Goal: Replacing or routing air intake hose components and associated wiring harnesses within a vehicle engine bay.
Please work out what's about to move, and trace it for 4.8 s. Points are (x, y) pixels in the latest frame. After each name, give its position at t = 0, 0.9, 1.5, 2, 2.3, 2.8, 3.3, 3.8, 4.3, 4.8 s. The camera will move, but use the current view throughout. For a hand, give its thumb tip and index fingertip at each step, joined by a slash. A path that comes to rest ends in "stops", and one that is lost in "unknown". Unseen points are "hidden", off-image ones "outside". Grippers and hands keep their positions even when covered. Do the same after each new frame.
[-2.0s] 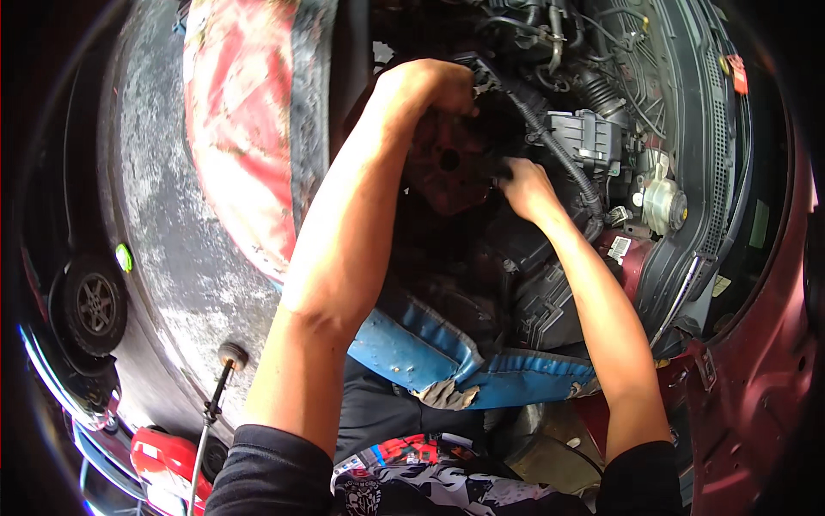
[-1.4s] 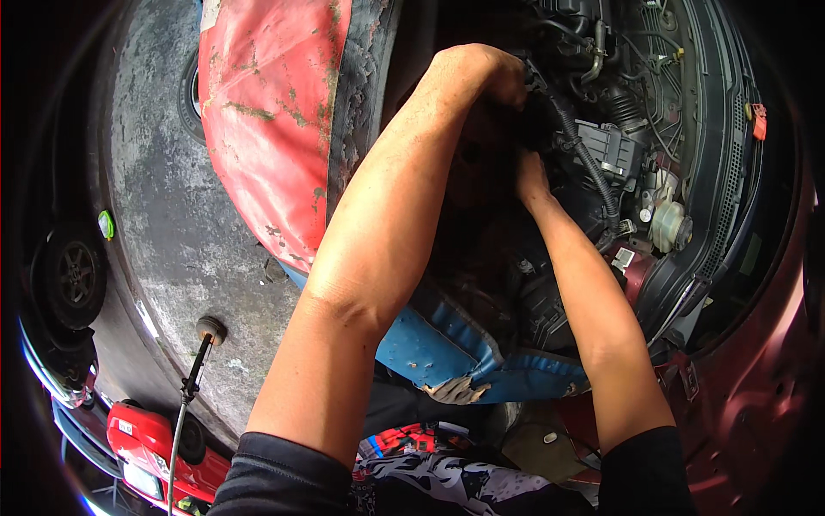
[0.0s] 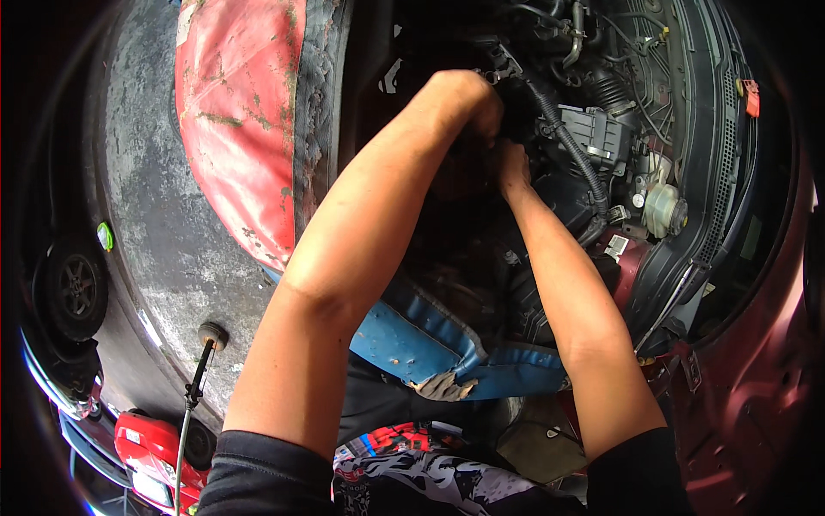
left hand: (496, 144)/(484, 134) (521, 138)/(512, 121) (479, 128)/(472, 119) (485, 127)/(477, 118) (484, 129)/(474, 121) (485, 130)/(475, 120) (490, 131)/(479, 119) stops

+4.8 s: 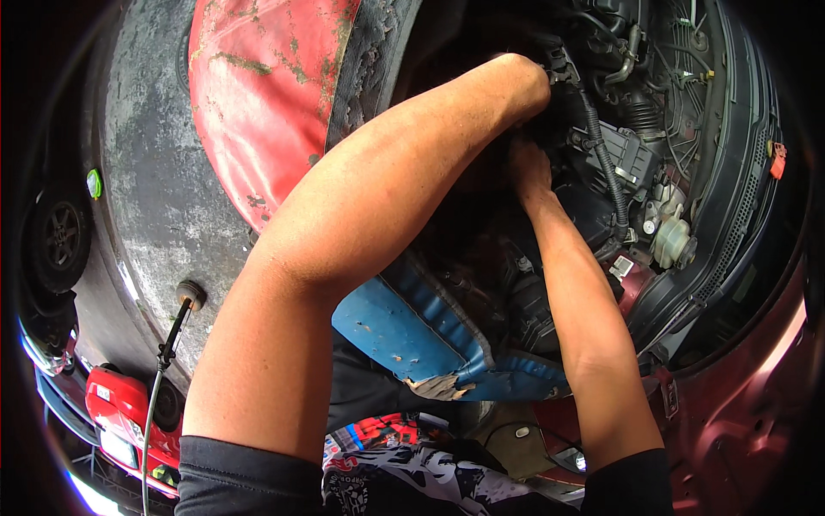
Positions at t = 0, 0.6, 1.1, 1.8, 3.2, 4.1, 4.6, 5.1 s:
metal T-handle socket wrench: (722, 285) (722, 285) (722, 285) (722, 285) (708, 340) (637, 201) (643, 208) (640, 216)
left hand: (523, 129)/(512, 115) (532, 130)/(520, 117) (524, 131)/(517, 117) (516, 131)/(509, 118) (613, 198)/(584, 160) (629, 187)/(634, 169) (641, 198)/(640, 170) (640, 205)/(644, 168)
right hand: (515, 142)/(517, 137) (518, 150)/(521, 143) (515, 149)/(513, 140) (510, 152)/(514, 148) (695, 340)/(699, 334) (589, 166)/(592, 158) stops

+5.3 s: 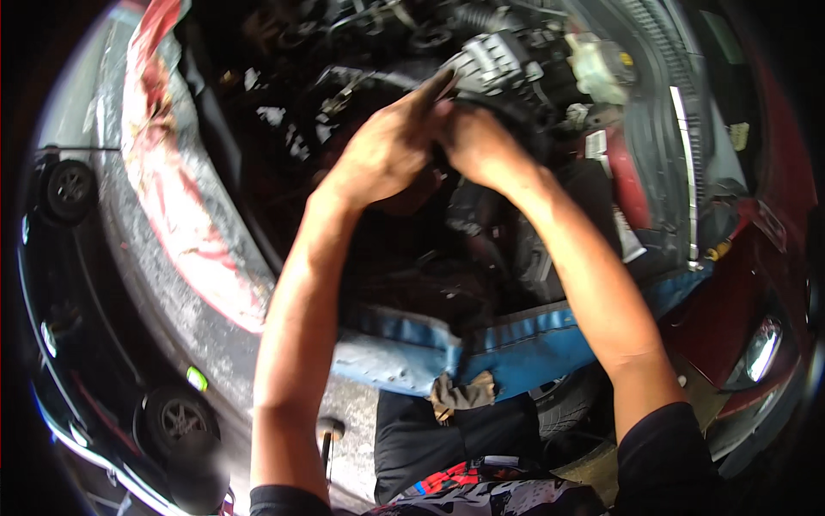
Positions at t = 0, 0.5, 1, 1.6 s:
metal T-handle socket wrench: (436, 110) (427, 111) (392, 93) (377, 85)
left hand: (443, 110)/(443, 70) (443, 122)/(439, 125) (421, 102)/(424, 86) (429, 118)/(451, 79)
right hand: (437, 135)/(437, 131) (600, 7)/outside (594, 9)/outside (612, 17)/outside

